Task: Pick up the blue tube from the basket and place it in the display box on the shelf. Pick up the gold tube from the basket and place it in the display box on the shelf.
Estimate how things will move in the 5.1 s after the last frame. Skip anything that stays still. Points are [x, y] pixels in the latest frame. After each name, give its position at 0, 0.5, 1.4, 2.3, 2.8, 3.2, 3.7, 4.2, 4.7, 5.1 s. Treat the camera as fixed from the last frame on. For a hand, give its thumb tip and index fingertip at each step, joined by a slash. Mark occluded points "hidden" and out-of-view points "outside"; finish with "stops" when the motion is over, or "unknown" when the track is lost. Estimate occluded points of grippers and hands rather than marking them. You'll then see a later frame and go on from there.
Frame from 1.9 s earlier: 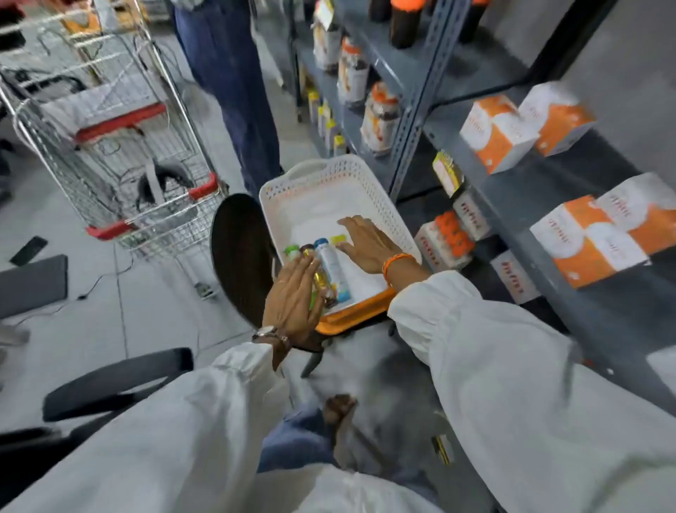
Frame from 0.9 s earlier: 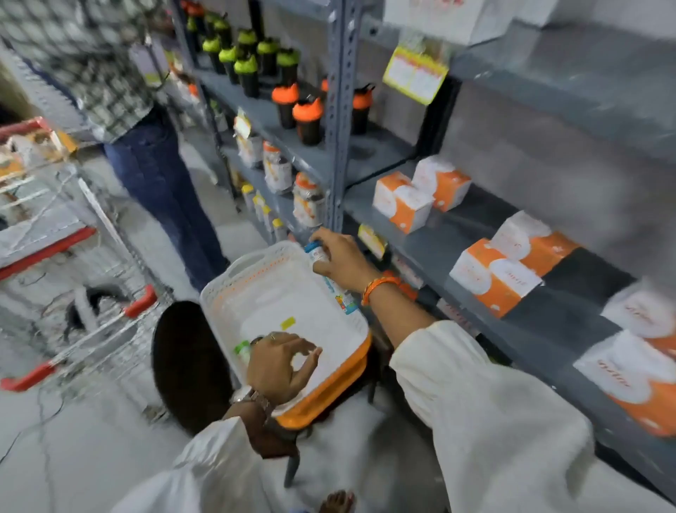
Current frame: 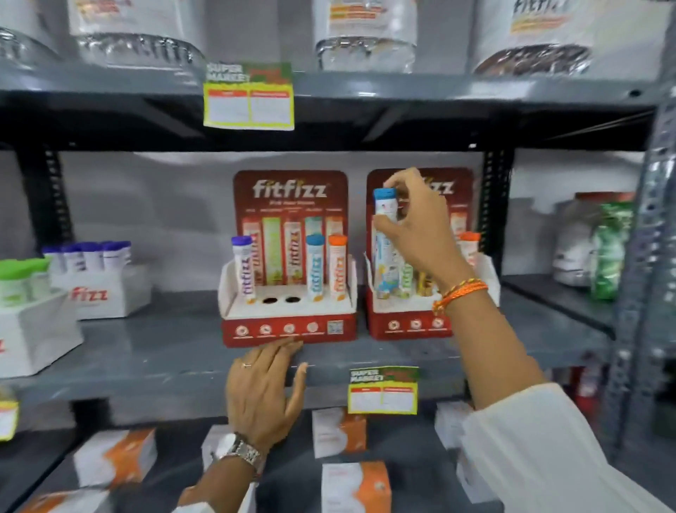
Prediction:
blue-capped tube: [386, 243] [446, 255] [447, 260] [444, 266] stops
gold tube with black cap: outside outside outside outside outside outside outside outside outside [239, 303]
left hand: [302, 364]/[296, 347] [297, 367]/[291, 351] [295, 368]/[286, 349] [296, 368]/[288, 350] [205, 495]/[193, 440] outside outside outside outside [194, 398]/[188, 364]
right hand: [381, 219]/[388, 195] [443, 238]/[448, 219] [466, 230]/[442, 225] [443, 235]/[441, 209] [274, 272]/[265, 239] outside outside outside outside [230, 274]/[236, 251]

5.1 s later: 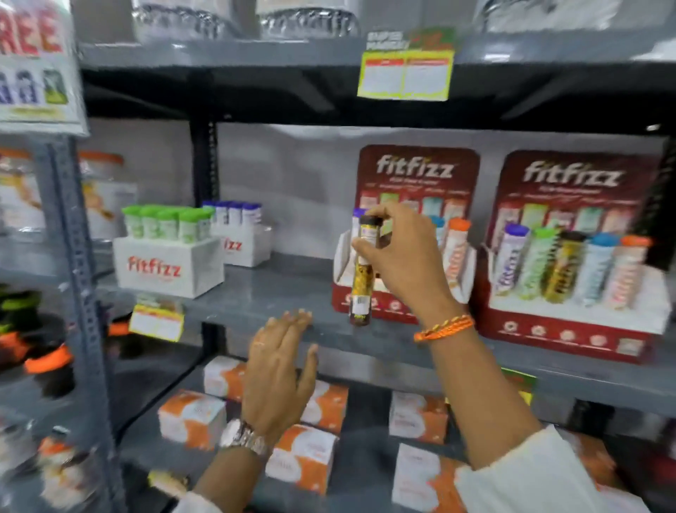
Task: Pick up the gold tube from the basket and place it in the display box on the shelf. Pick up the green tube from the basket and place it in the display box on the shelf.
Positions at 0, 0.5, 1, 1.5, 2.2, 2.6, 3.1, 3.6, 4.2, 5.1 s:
gold tube with black cap: [364, 272] [403, 243] [401, 248] [402, 248] [403, 250] [401, 261] stops
green-capped tube: outside outside outside outside outside outside outside outside outside [352, 264]
left hand: [310, 348]/[308, 318] [335, 339]/[333, 320] [336, 338]/[333, 321] [336, 338]/[333, 320] [335, 339]/[332, 320] [273, 412]/[277, 374] outside outside outside [306, 357]/[303, 333]
right hand: [356, 244]/[365, 223] [391, 225]/[403, 206] [389, 219]/[401, 204] [410, 228]/[398, 209] [416, 226]/[396, 212] [372, 236]/[346, 210] outside outside outside [366, 231]/[361, 197]

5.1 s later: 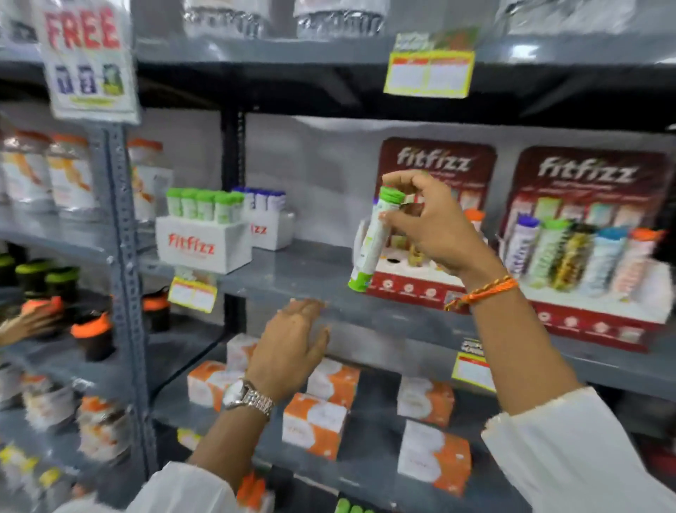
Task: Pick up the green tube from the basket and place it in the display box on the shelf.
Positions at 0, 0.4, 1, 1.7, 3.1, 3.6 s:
green-capped tube: [375, 239] [417, 216] [400, 228] [397, 227] stops
left hand: [326, 328]/[323, 308] [353, 313]/[349, 299] stops
right hand: [385, 217]/[382, 186] [414, 196]/[411, 169] [404, 215]/[398, 192] [397, 212]/[393, 190] [383, 213]/[398, 200] [383, 211]/[398, 197]

